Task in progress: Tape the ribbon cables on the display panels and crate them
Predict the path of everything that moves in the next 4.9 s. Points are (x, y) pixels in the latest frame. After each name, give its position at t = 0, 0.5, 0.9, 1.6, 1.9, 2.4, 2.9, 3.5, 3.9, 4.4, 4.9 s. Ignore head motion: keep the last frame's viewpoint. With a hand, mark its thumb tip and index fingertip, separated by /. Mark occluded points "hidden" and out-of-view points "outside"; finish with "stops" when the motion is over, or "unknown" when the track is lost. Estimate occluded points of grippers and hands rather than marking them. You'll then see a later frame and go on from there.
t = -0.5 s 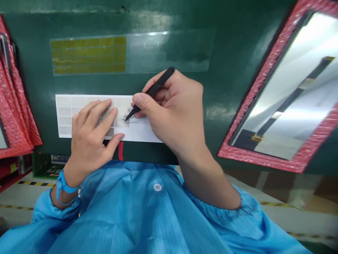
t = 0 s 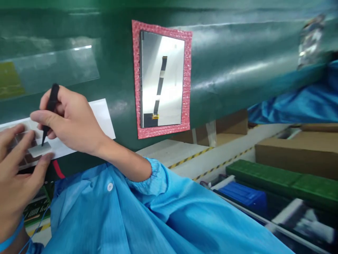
black tweezers: (50, 113) (158, 105) (188, 106) (197, 109) (199, 109) (216, 103) (192, 96) stops
small grey tape piece: (40, 149) (119, 143) (136, 138) (145, 134) (148, 134) (169, 123) (157, 118) stops
left hand: (42, 154)/(35, 130) (91, 147)/(91, 130) (140, 138)/(146, 141) (149, 132)/(153, 137) (152, 131)/(156, 135) (164, 115)/(155, 106) (149, 125)/(156, 114) (152, 124)/(158, 118) (153, 124)/(158, 118) (150, 125)/(158, 116) (151, 123)/(154, 113)
right hand: (5, 121)/(38, 114) (147, 101)/(146, 110) (177, 103)/(179, 107) (196, 101)/(191, 108) (194, 100)/(194, 109) (210, 95)/(208, 102) (181, 93)/(183, 98) (182, 92)/(181, 95) (182, 93)/(180, 95) (181, 93)/(179, 95) (183, 92)/(182, 96)

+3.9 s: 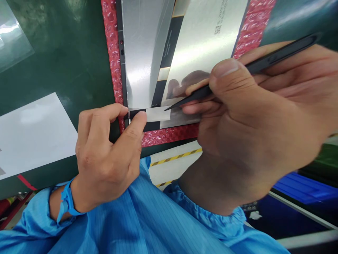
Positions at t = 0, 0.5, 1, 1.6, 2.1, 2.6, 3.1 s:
black tweezers: (242, 72) (242, 72) (244, 71) (242, 72) (246, 78) (272, 77) (271, 80)
display panel on red bubble wrap: (177, 35) (177, 35) (177, 36) (176, 34) (178, 22) (175, 11) (169, 20)
left hand: (140, 132)/(151, 122) (137, 132)/(151, 118) (137, 132)/(145, 114) (134, 133)/(144, 111) (134, 134)/(148, 113) (130, 134)/(144, 111) (125, 136)/(147, 108)
right hand: (212, 66)/(205, 72) (212, 65)/(202, 72) (217, 62)/(211, 74) (215, 62)/(205, 72) (219, 65)/(223, 79) (259, 54)/(265, 76) (272, 52)/(272, 77)

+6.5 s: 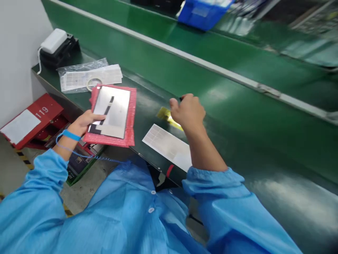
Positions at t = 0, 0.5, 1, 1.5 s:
black tweezers: (182, 99) (148, 104) hidden hidden
display panel on red bubble wrap: (111, 114) (105, 126) (121, 123) (107, 132)
left hand: (108, 119)/(107, 116) (99, 134)/(100, 126) (104, 138)/(110, 125) (102, 135)/(111, 122)

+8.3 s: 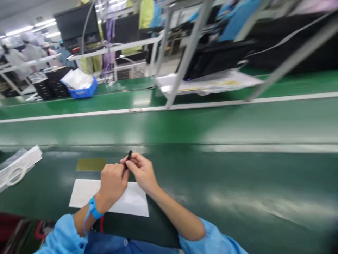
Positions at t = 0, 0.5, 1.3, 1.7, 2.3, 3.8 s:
black tweezers: (127, 162) (142, 151) (138, 157) (137, 151) (147, 144) (211, 191)
white sheet of grey tape pieces: (111, 198) (111, 198) (111, 198) (104, 196) (96, 188) (96, 188)
left hand: (125, 169)/(123, 172) (105, 176)/(105, 168) (120, 207)/(116, 192) (109, 175)/(109, 174) (101, 153)/(103, 154) (140, 189)/(135, 192)
right hand: (123, 160)/(124, 160) (139, 147)/(142, 151) (133, 153)/(139, 156) (132, 146)/(138, 149) (148, 136)/(145, 139) (187, 166)/(191, 178)

